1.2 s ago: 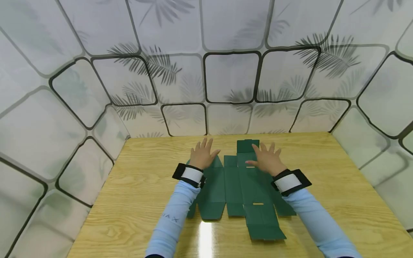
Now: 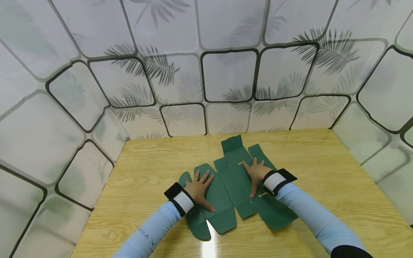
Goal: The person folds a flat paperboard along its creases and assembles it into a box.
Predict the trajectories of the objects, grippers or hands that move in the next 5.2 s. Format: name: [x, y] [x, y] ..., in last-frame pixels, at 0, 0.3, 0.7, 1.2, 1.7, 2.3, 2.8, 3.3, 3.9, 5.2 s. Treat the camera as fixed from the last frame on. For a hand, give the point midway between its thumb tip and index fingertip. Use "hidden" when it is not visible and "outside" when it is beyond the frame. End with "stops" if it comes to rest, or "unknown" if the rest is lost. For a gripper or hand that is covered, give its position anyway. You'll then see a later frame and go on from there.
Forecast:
green paperboard box blank: [236, 188] [233, 187] [230, 186] [229, 185] [232, 180] stops
left hand: [214, 193] [218, 204] [228, 207] unknown
right hand: [246, 177] [240, 171] [233, 169] [229, 167] [221, 162] [225, 163] [222, 155] [231, 138] [234, 140] [236, 137]

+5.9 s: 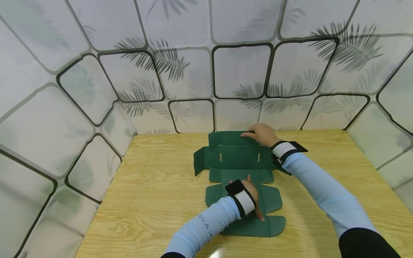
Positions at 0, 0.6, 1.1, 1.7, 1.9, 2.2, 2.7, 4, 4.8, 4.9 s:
left hand: [257, 197] [257, 193] [257, 191] [255, 194] [249, 176] [224, 131] [211, 136] [232, 141] [231, 147] [231, 147]
right hand: [249, 136] [251, 138] [252, 139] [252, 142] [253, 142] [254, 142] [251, 142] [250, 143] [247, 146] [247, 145]

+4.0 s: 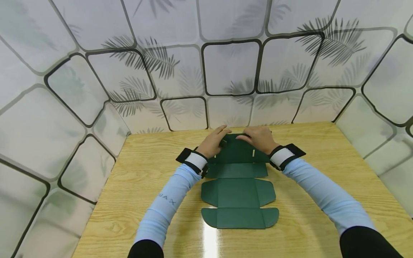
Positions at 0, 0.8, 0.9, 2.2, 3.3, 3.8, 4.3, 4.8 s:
left hand: [225, 137] [224, 143] [224, 143] [211, 142] [202, 165] [211, 162] [219, 167] [221, 171]

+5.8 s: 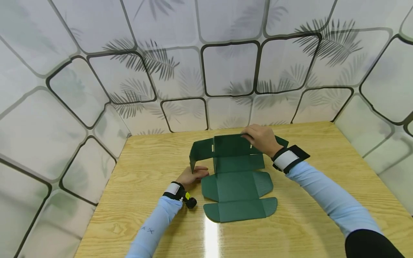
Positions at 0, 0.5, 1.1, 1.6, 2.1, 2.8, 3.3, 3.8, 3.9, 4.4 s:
left hand: [206, 170] [194, 157] [198, 155] [192, 152] [192, 153] [194, 154] [207, 160] [215, 159] stops
right hand: [241, 135] [241, 141] [240, 150] [240, 151] [238, 150] [235, 149] [235, 150] [235, 152] [235, 152] [233, 149]

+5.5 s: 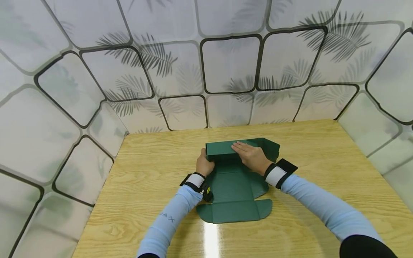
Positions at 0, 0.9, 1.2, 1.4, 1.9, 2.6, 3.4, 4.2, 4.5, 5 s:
right hand: [235, 151] [235, 148] [235, 149] [235, 149] [235, 148] [235, 148] [242, 132] stops

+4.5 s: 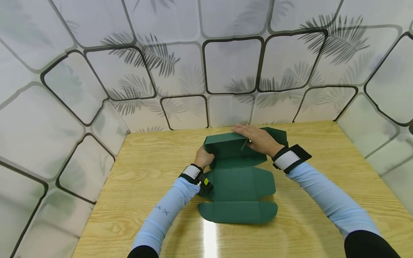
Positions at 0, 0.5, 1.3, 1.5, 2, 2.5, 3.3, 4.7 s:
green paperboard box blank: [234, 171] [236, 172] [236, 174] [236, 174] [236, 175] [234, 176] [231, 155] [234, 164]
left hand: [212, 150] [214, 149] [214, 150] [215, 150] [215, 150] [214, 150] [205, 142] [213, 149]
right hand: [239, 136] [240, 134] [240, 136] [240, 137] [241, 138] [241, 140] [261, 150] [240, 156]

